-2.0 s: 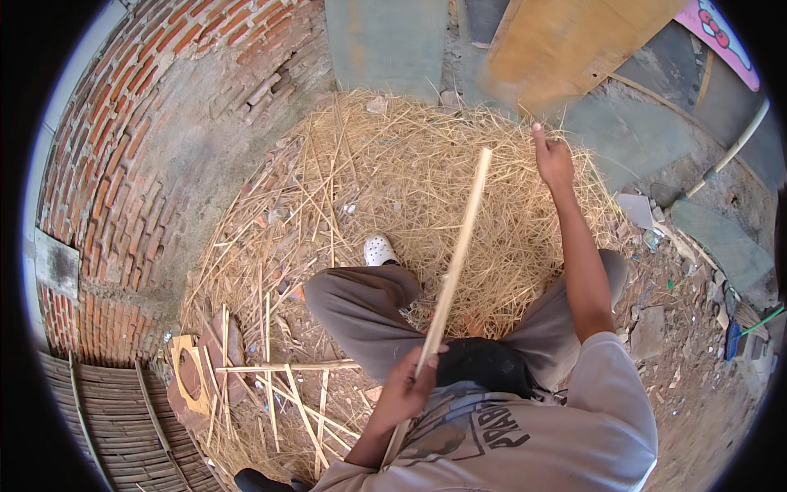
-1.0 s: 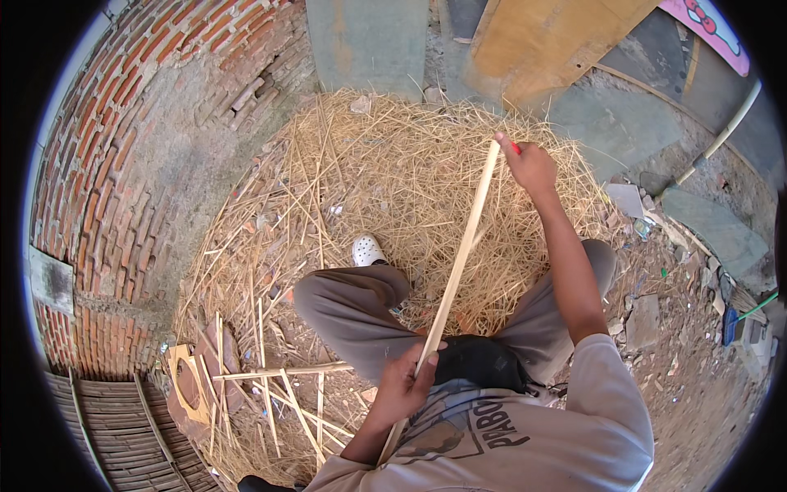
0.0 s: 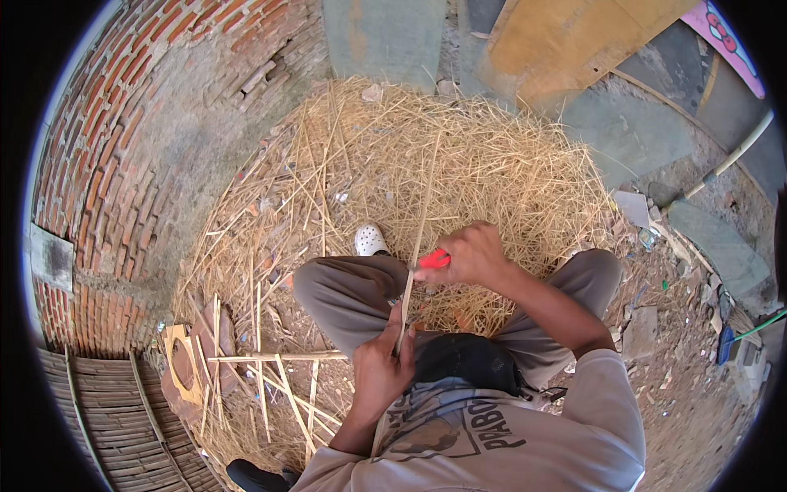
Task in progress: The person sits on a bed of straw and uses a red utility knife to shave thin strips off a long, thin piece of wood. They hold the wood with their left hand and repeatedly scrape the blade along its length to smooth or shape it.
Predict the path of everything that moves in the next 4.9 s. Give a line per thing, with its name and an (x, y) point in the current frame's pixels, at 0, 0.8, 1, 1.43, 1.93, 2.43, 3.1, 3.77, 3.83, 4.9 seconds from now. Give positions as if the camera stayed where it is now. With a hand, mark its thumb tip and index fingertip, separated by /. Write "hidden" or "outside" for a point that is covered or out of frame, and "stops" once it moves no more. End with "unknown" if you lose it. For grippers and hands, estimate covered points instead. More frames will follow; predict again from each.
long thin wooden strip: (408, 292) (411, 292) (406, 295) (419, 301) (443, 304) (417, 282) (431, 293) (430, 296) (434, 294) (423, 278)
red utility knife: (439, 260) (443, 257) (450, 231) (465, 203) (525, 129) (449, 256) (480, 182) (487, 170) (495, 163) (454, 246)
left hand: (410, 336)/(403, 308) (410, 333)/(402, 308) (408, 331)/(400, 306) (414, 343)/(409, 320) (425, 347)/(423, 326) (417, 315)/(417, 292) (423, 331)/(420, 311) (423, 338)/(420, 321) (426, 339)/(422, 323) (421, 318)/(423, 295)
right hand: (423, 265)/(457, 248) (424, 274)/(459, 254) (427, 253)/(462, 234) (441, 214)/(474, 205) (498, 130)/(525, 155) (430, 271)/(466, 255) (452, 201)/(485, 203) (463, 175)/(498, 184) (475, 159)/(505, 174) (434, 267)/(468, 243)

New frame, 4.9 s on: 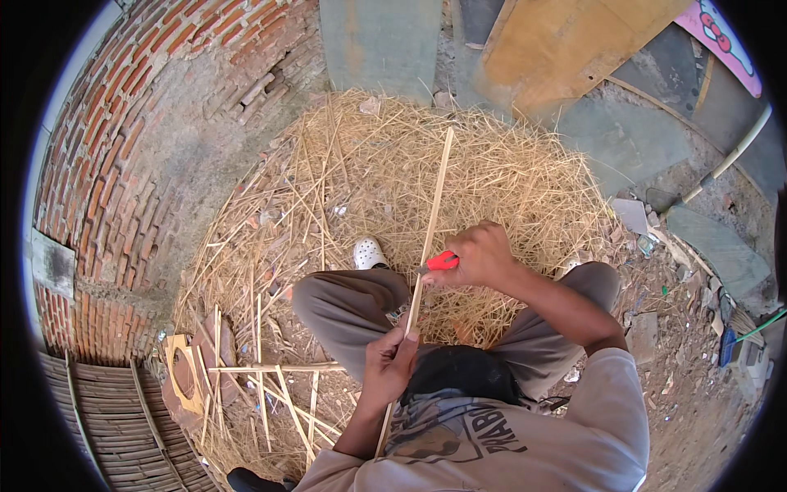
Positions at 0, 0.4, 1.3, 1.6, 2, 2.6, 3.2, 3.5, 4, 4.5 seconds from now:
long thin wooden strip: (417, 293) (418, 295) (402, 295) (410, 295) (432, 304) (417, 300) (411, 292) (410, 292) (419, 295) (435, 305)
red utility knife: (448, 261) (456, 220) (452, 255) (445, 268) (492, 175) (468, 200) (447, 244) (443, 266) (464, 215) (500, 161)
left hand: (415, 332)/(417, 309) (415, 333)/(418, 312) (390, 334)/(410, 323) (402, 334)/(416, 320) (414, 349)/(432, 339) (406, 335)/(425, 340) (396, 326)/(416, 333) (395, 326)/(412, 335) (401, 335)/(418, 345) (412, 346)/(428, 359)
right hand: (428, 282)/(462, 257) (434, 241)/(469, 224) (429, 268)/(464, 255) (423, 288)/(457, 267) (462, 185)/(490, 201) (439, 221)/(471, 222) (426, 268)/(461, 254) (423, 287)/(455, 264) (442, 229)/(477, 216) (476, 170)/(509, 167)

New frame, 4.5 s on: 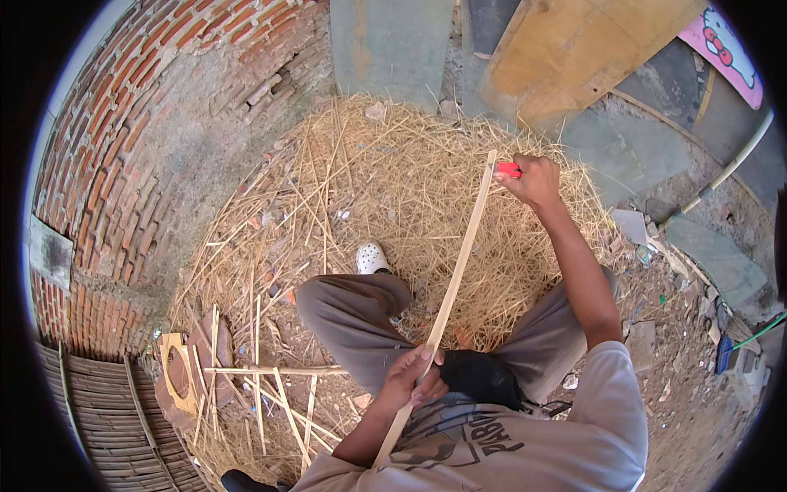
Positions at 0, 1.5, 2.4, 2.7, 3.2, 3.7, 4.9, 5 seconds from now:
long thin wooden strip: (446, 307) (407, 276) (435, 286) (443, 294) (436, 310) (427, 285) (476, 323) (463, 334)
red utility knife: (510, 170) (490, 212) (472, 239) (499, 192) (570, 145) (462, 262) (552, 156) (562, 156)
left hand: (422, 348)/(438, 361) (395, 329)/(413, 337) (421, 331)/(435, 342) (427, 344)/(439, 353) (426, 361)/(436, 366) (407, 327)/(425, 339) (442, 368)/(449, 376) (443, 380)/(449, 386)
right hand: (488, 178)/(518, 176) (465, 219)/(488, 225) (451, 264)/(486, 233) (468, 216)/(503, 205) (555, 128)/(556, 162) (439, 281)/(473, 261) (526, 141)/(542, 172) (541, 138)/(552, 174)

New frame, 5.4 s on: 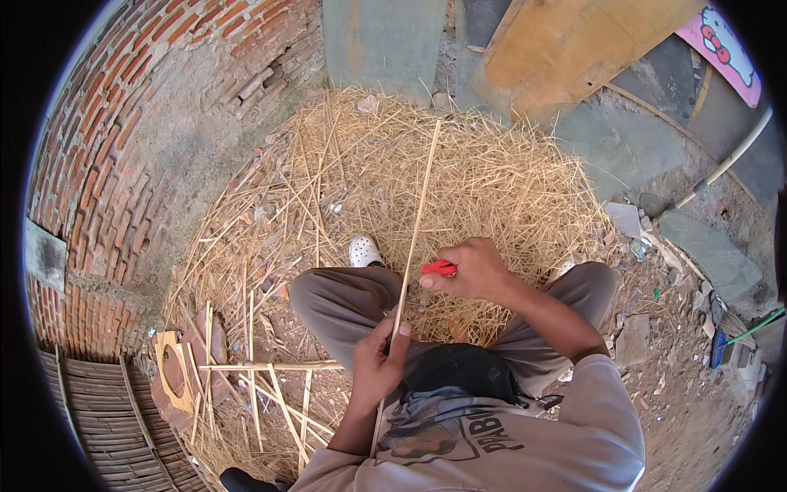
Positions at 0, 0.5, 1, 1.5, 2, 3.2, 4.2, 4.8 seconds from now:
long thin wooden strip: (405, 289) (415, 298) (415, 292) (459, 308) (432, 280) (426, 279) (447, 288) (435, 270)
red utility knife: (444, 268) (458, 233) (446, 260) (549, 140) (462, 258) (457, 243) (504, 172) (466, 240)
left hand: (406, 328)/(406, 310) (415, 338)/(405, 315) (407, 344)/(403, 309) (428, 366)/(429, 336) (424, 325)/(418, 305) (427, 319)/(417, 300) (440, 343)/(436, 319) (433, 302)/(436, 288)
right hand: (422, 280)/(453, 269) (434, 250)/(466, 244) (429, 273)/(463, 254) (520, 137)/(542, 164) (444, 274)/(476, 257) (441, 263)/(478, 238) (488, 172)/(519, 180) (446, 252)/(480, 244)

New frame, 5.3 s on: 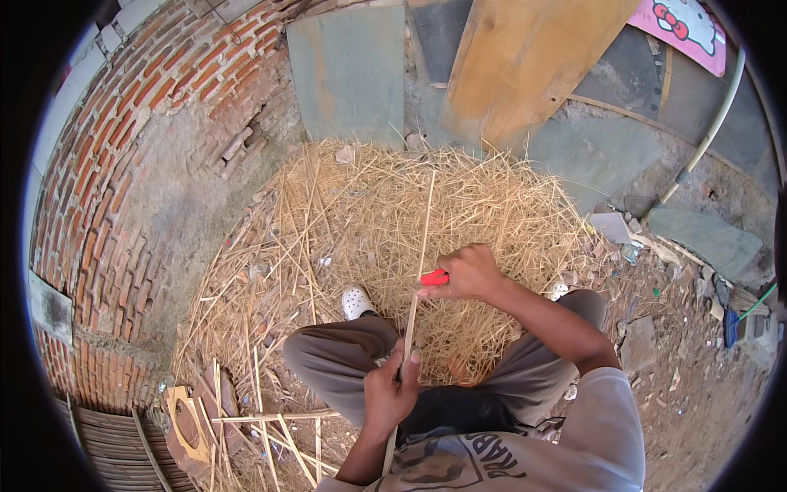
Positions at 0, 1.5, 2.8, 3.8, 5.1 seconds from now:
long thin wooden strip: (411, 323) (428, 324) (400, 337) (423, 353) (426, 327)
red utility knife: (438, 278) (453, 293) (445, 279) (476, 206) (455, 259)
left hand: (417, 357)/(407, 344) (423, 367)/(432, 350) (388, 375)/(411, 364) (412, 391)/(429, 379) (417, 375)/(431, 369)
right hand: (421, 297)/(456, 276) (435, 315)/(470, 292) (423, 293)/(456, 281) (461, 204)/(491, 212) (433, 275)/(468, 260)

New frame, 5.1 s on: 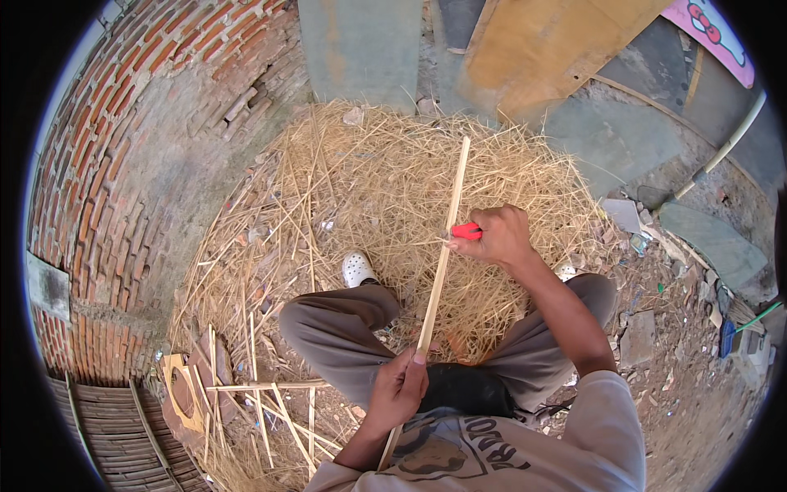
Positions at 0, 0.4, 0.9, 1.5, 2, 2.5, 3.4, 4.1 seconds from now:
long thin wooden strip: (433, 304) (444, 316) (416, 307) (410, 311) (441, 329) (402, 311) (408, 315) (401, 310)
red utility knife: (469, 231) (517, 162) (444, 286) (449, 251) (545, 145) (439, 277) (452, 238) (492, 201)
left hand: (421, 357)/(435, 350) (425, 375)/(441, 369) (405, 360)/(419, 351) (408, 363)/(408, 344) (414, 389)/(420, 373) (396, 362)/(398, 342) (404, 368)/(392, 345) (391, 359)/(409, 345)
right hand: (444, 247)/(481, 234) (497, 158)/(523, 180) (424, 304)/(465, 280) (431, 261)/(470, 242) (513, 138)/(535, 172) (418, 298)/(456, 276) (432, 253)/(470, 233) (467, 203)/(498, 219)

